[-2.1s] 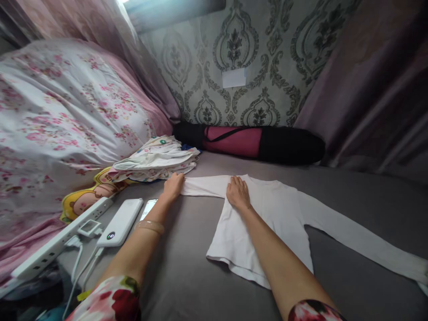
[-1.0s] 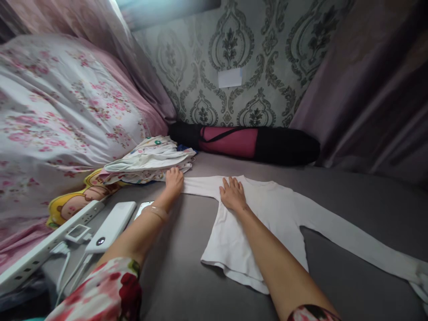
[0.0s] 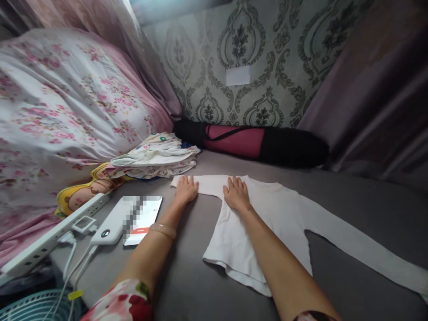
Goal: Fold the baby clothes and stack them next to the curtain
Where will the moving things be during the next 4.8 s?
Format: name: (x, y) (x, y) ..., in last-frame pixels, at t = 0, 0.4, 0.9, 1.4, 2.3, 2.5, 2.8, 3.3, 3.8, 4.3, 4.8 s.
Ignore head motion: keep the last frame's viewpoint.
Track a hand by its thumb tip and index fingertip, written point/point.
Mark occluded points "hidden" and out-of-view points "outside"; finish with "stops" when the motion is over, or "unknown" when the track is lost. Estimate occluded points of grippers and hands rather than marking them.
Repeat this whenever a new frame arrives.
left hand: (198, 183)/(191, 177) (184, 180)/(185, 177) (222, 184)/(221, 178) (217, 180)/(214, 177) (214, 192)/(213, 191) (211, 210)/(209, 209) (213, 273)/(212, 241) (212, 256)/(219, 249) (216, 246)/(220, 238) (203, 246)/(212, 249) (199, 249)/(199, 260)

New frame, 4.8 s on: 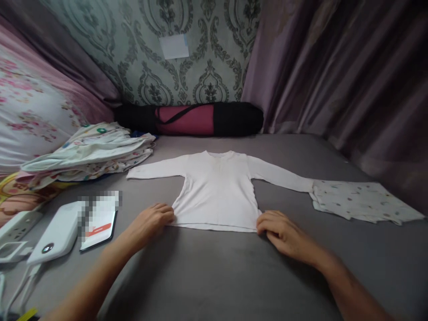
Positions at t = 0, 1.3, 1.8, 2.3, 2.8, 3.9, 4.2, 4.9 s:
left hand: (168, 219)/(170, 228) (268, 230)/(266, 232) (293, 270)/(278, 232) (250, 205)/(249, 211) (181, 176)/(179, 181) (181, 171)/(181, 171) stops
right hand: (269, 231)/(260, 240) (257, 176)/(254, 178) (227, 183)/(230, 171) (233, 217)/(226, 199) (230, 222)/(227, 225) (184, 188)/(190, 175) (183, 192)/(186, 178) (170, 274)/(159, 259)

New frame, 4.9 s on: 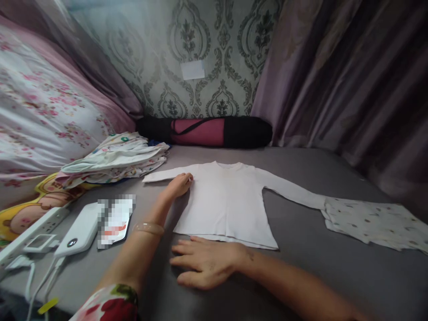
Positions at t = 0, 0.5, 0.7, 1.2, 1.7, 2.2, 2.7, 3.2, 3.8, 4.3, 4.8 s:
left hand: (189, 181)/(193, 180) (220, 197)/(216, 186) (219, 202)/(215, 189) (217, 229)/(218, 211) (219, 213)/(221, 216) (221, 169)/(217, 163) (221, 173)/(216, 166) (213, 212)/(215, 196) (220, 224)/(225, 207) (233, 214)/(235, 205) (235, 199)/(231, 203)
right hand: (178, 280)/(168, 263) (227, 181)/(228, 172) (225, 198)/(224, 186) (228, 249)/(218, 228) (231, 207)/(225, 211) (230, 171)/(237, 163) (230, 177)/(235, 167) (243, 235)/(238, 212) (244, 252)/(232, 231) unknown

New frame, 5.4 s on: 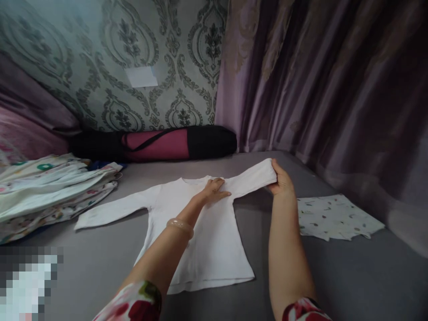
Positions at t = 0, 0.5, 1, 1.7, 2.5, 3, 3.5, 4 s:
left hand: (230, 193)/(226, 183) (232, 199)/(230, 181) (221, 192)/(218, 181) (189, 185)/(186, 187) (182, 193)/(181, 191) (181, 192)/(180, 187) (179, 192)/(182, 189) (174, 192)/(180, 189)
right hand: (269, 158)/(269, 162) (221, 157)/(223, 157) (222, 159)/(223, 157) (232, 163)/(228, 165) (226, 185)/(227, 183) (229, 175)/(230, 172) (211, 188)/(222, 179) (211, 188)/(223, 179)

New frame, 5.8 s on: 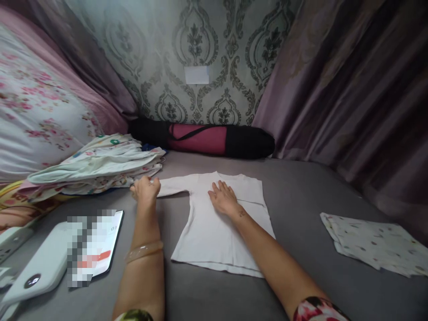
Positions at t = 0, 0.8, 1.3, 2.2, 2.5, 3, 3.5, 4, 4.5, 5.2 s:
left hand: (157, 178)/(150, 180) (149, 185)/(134, 187) (150, 168)/(148, 166) (215, 166)/(216, 167) (231, 177)/(228, 167) (194, 198)/(201, 186) (192, 201)/(199, 187) (194, 191)/(197, 185) (214, 185)/(208, 177) (212, 185)/(205, 177)
right hand: (209, 192)/(213, 183) (215, 183)/(219, 176) (197, 183)/(200, 175) unknown

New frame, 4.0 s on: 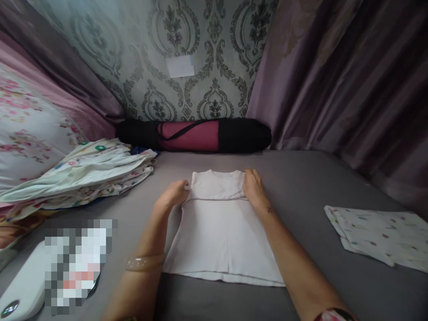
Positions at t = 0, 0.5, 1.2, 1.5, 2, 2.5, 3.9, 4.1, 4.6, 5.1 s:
left hand: (187, 194)/(191, 187) (209, 185)/(203, 177) (207, 185)/(200, 177) (205, 188)/(198, 178) (193, 183)/(192, 172) (187, 181)/(188, 172) (204, 188)/(203, 180) (204, 189)/(203, 181) (201, 200)/(200, 185) (176, 278)/(186, 261)
right hand: (245, 178)/(241, 172) (212, 193)/(211, 182) (225, 185)/(234, 177) (227, 180)/(237, 172) (221, 181)/(229, 173) (197, 181)/(206, 172) (236, 180)/(244, 173) (237, 183)/(241, 175) (251, 280)/(240, 246) (291, 294)/(270, 289)

